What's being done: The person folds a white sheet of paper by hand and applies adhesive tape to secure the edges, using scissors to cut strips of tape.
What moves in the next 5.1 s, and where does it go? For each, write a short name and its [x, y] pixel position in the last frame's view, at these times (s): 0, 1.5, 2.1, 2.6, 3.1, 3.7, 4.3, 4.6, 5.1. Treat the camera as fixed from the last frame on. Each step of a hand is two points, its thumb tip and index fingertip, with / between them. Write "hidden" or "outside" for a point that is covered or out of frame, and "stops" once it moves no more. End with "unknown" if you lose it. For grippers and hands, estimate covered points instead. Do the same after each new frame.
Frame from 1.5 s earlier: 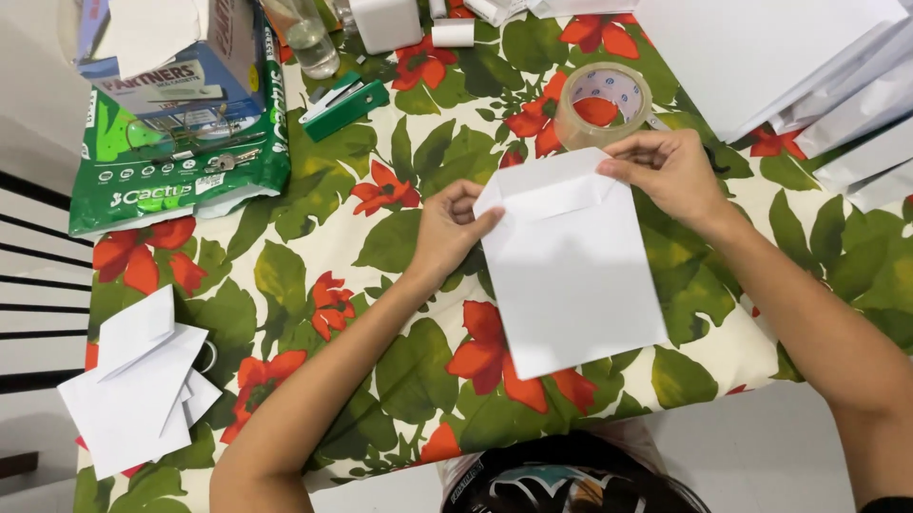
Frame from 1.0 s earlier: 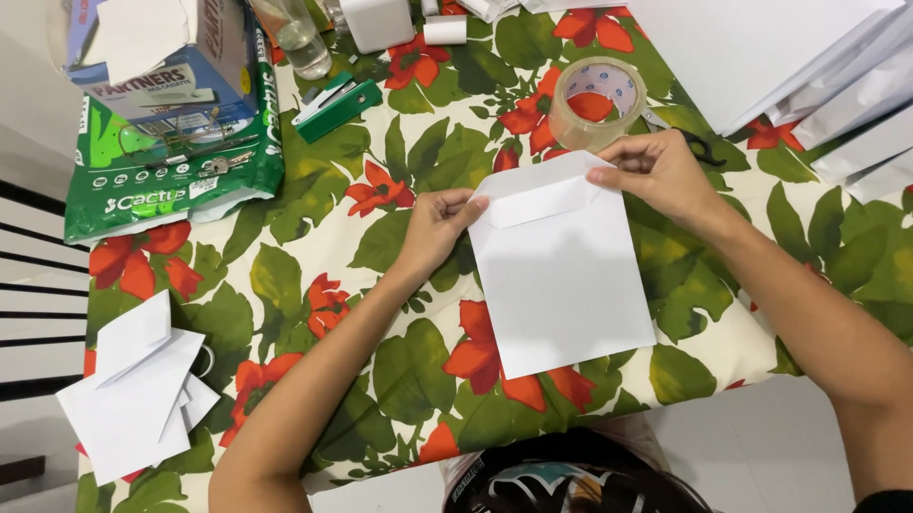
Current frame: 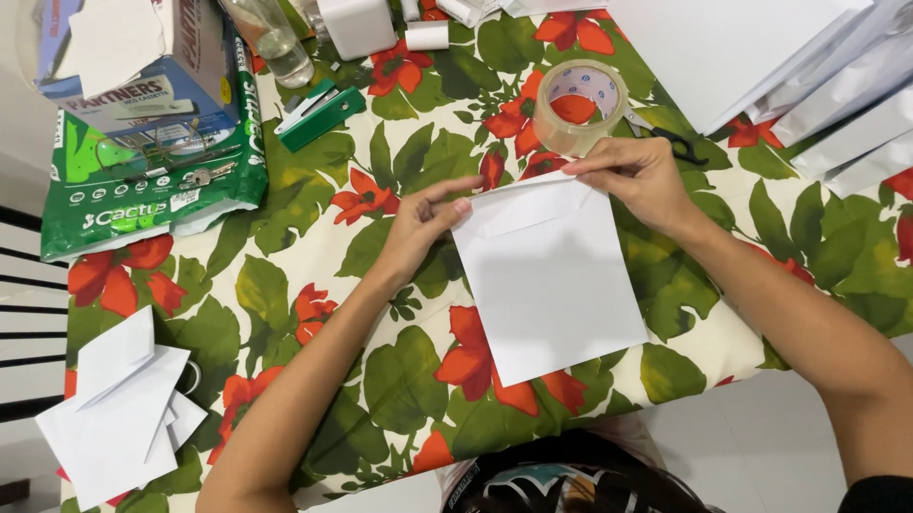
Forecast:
white folded paper bag: [545, 276] [549, 335] [534, 323] [538, 329] [543, 338] [538, 329] [535, 326] [537, 319] [541, 308]
left hand: [467, 199]/[479, 177] [531, 256]/[536, 220] [521, 256]/[526, 222] [525, 238]/[529, 234] [526, 252]/[530, 245] [522, 241]/[525, 237] [522, 238]/[526, 235] [514, 233]/[521, 228] [506, 219]/[507, 219]
right hand: [574, 178]/[569, 165] [555, 247]/[543, 241] [549, 247]/[543, 236] [547, 249]/[537, 238] [546, 257]/[534, 246] [562, 237]/[557, 233] [555, 245]/[549, 237] [564, 229]/[562, 229] [567, 219]/[564, 218]

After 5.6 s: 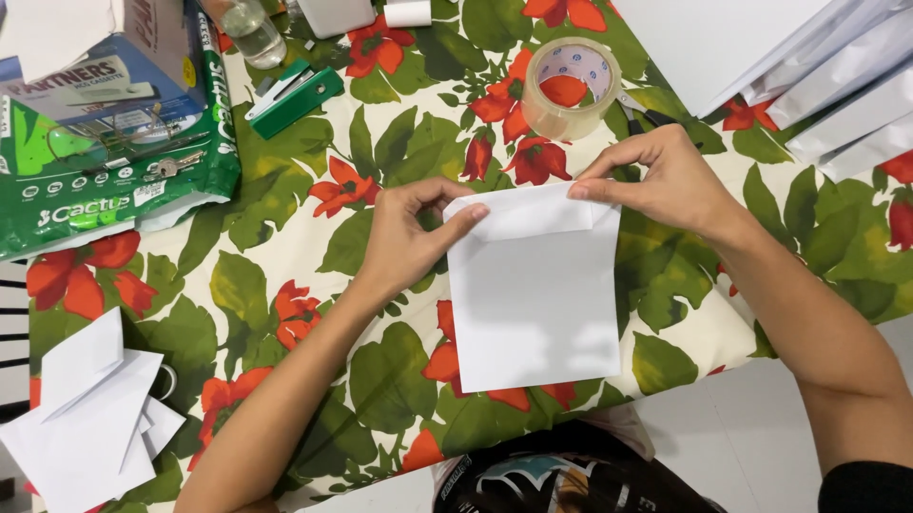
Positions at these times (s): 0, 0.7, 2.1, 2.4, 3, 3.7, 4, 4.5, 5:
white folded paper bag: [535, 288] [525, 294] [503, 295] [514, 280] [501, 290] [513, 289] [530, 275] [534, 279] [529, 289]
left hand: [482, 209]/[480, 203] [475, 196]/[479, 214] [466, 196]/[477, 198] [460, 182]/[477, 192] [447, 184]/[455, 218] [440, 177]/[439, 227] [459, 185]/[456, 225] [462, 193]/[470, 214] [459, 197]/[465, 223]
right hand: [574, 195]/[570, 189] [572, 211]/[573, 206] [580, 199]/[577, 200] [584, 184]/[581, 183] [570, 206]/[563, 202] [568, 219]/[549, 191] [570, 196]/[552, 161] [566, 193]/[550, 168] [561, 191]/[551, 195]

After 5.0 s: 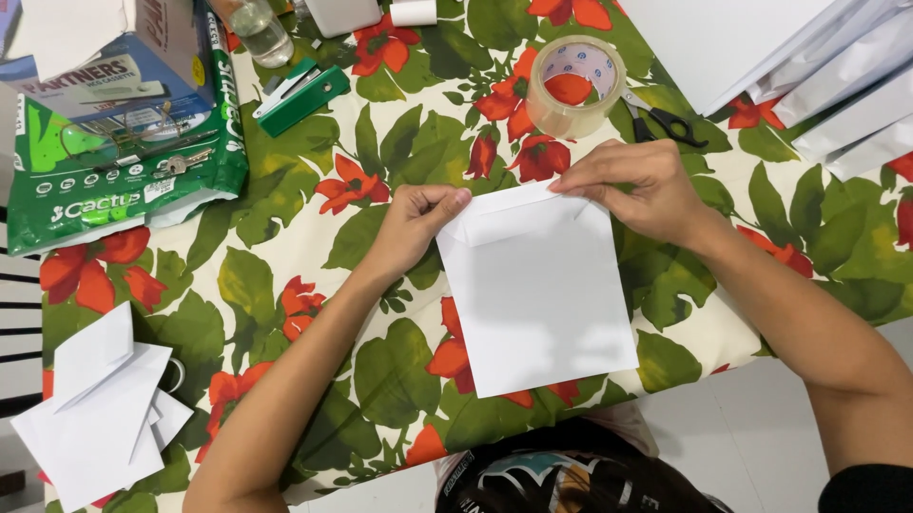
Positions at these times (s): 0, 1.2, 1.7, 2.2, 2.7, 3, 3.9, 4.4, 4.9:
white folded paper bag: [535, 285] [547, 314] [547, 335] [550, 334] [551, 333] [555, 322] [558, 304] [551, 290] [556, 276]
left hand: [465, 193]/[471, 219] [486, 221]/[492, 235] [510, 243]/[515, 245] [516, 245]/[518, 241] [515, 243]/[518, 239] [519, 265]/[522, 224] [496, 232]/[521, 206] [492, 214]/[505, 179] [489, 213]/[501, 188]
right hand: [567, 187]/[557, 192] [566, 208]/[547, 217] [549, 231]/[532, 240] [549, 227]/[536, 237] [541, 222]/[535, 220] [547, 210]/[540, 208] [547, 212]/[536, 200] [562, 190]/[557, 190] [577, 175]/[572, 181]

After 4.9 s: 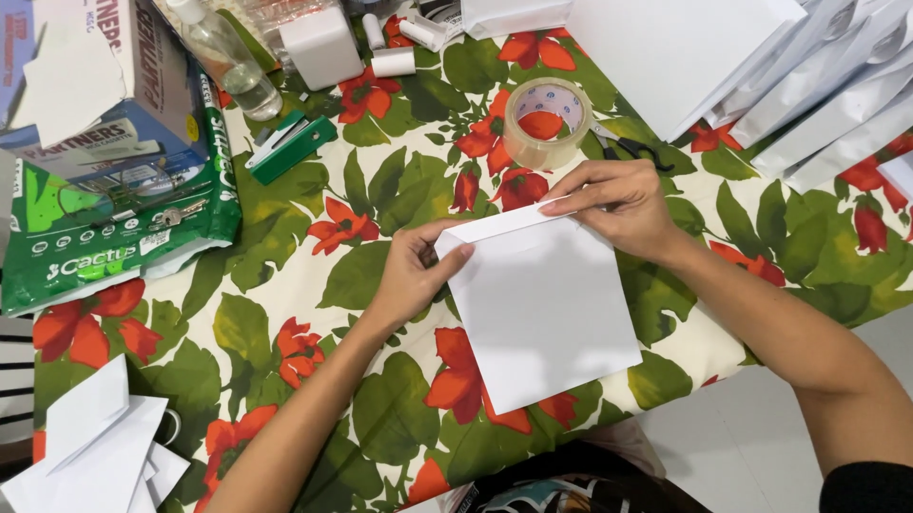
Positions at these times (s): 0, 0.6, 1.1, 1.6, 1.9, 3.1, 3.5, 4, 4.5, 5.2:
white folded paper bag: [542, 304] [539, 303] [539, 302] [539, 300] [541, 302] [532, 360] [536, 354] [544, 353] [542, 348] [534, 308]
left hand: [474, 248]/[484, 224] [455, 230]/[484, 234] [453, 225]/[469, 247] [459, 225]/[467, 247] [462, 220]/[472, 238] [507, 253]/[502, 272] [506, 252]/[503, 268] [506, 253]/[505, 272] [501, 249]/[504, 266] [464, 224]/[473, 244]
right hand: [553, 208]/[550, 213] [556, 205]/[547, 221] [556, 202]/[547, 221] [553, 207]/[542, 226] [550, 207]/[540, 227] [521, 261]/[520, 260] [520, 256]/[521, 262] [522, 258]/[524, 263] [518, 258]/[523, 264] [550, 215]/[544, 214]

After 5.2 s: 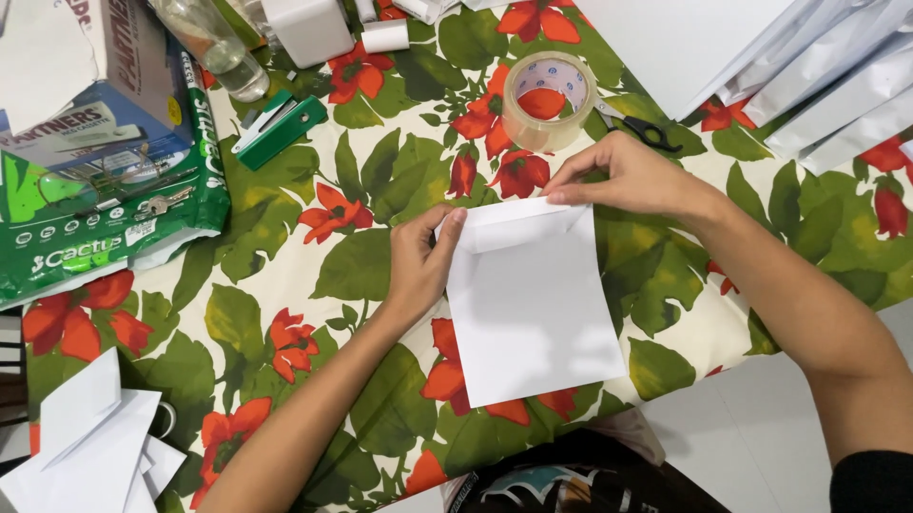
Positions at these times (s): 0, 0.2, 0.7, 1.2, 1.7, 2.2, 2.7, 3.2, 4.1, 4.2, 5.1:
white folded paper bag: [531, 299] [535, 296] [537, 296] [552, 316] [547, 312] [536, 331] [540, 338] [535, 339] [542, 349] [542, 348] [518, 310]
left hand: [457, 212]/[468, 233] [463, 214]/[472, 227] [459, 216]/[475, 229] [495, 240]/[501, 239] [487, 232]/[493, 245] [490, 241]/[499, 244] [500, 254]/[501, 251] [500, 259]/[503, 254] [507, 262]/[510, 257] [504, 261]/[506, 256] [477, 241]/[499, 213]
right hand: [548, 202]/[542, 200] [544, 204]/[534, 199] [538, 204]/[533, 200] [526, 219]/[522, 219] [544, 184]/[543, 194] [528, 215]/[521, 215] [530, 222]/[521, 220] [527, 222]/[518, 220] [516, 237]/[513, 241] [517, 233]/[518, 238] [538, 219]/[534, 216]

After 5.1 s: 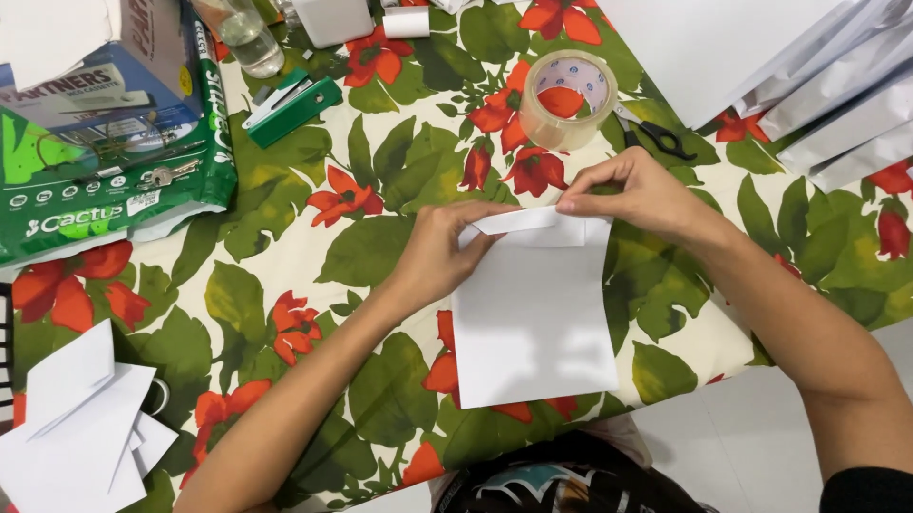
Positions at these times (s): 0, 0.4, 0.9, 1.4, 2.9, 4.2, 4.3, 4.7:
white folded paper bag: [532, 306] [527, 317] [542, 310] [542, 319] [517, 290] [546, 299] [548, 299] [567, 297]
left hand: [495, 234]/[521, 207] [494, 232]/[527, 213] [485, 223]/[516, 215] [491, 231]/[527, 226] [480, 201]/[485, 200] [469, 220]/[477, 203] [460, 246]/[475, 234] [484, 307]/[479, 245]
right hand: [559, 216]/[555, 213] [558, 227]/[556, 230] [547, 215]/[556, 217] [546, 233]/[558, 233] [571, 168]/[576, 180] [519, 249]/[508, 221] [522, 244]/[509, 224] [501, 257]/[501, 250]

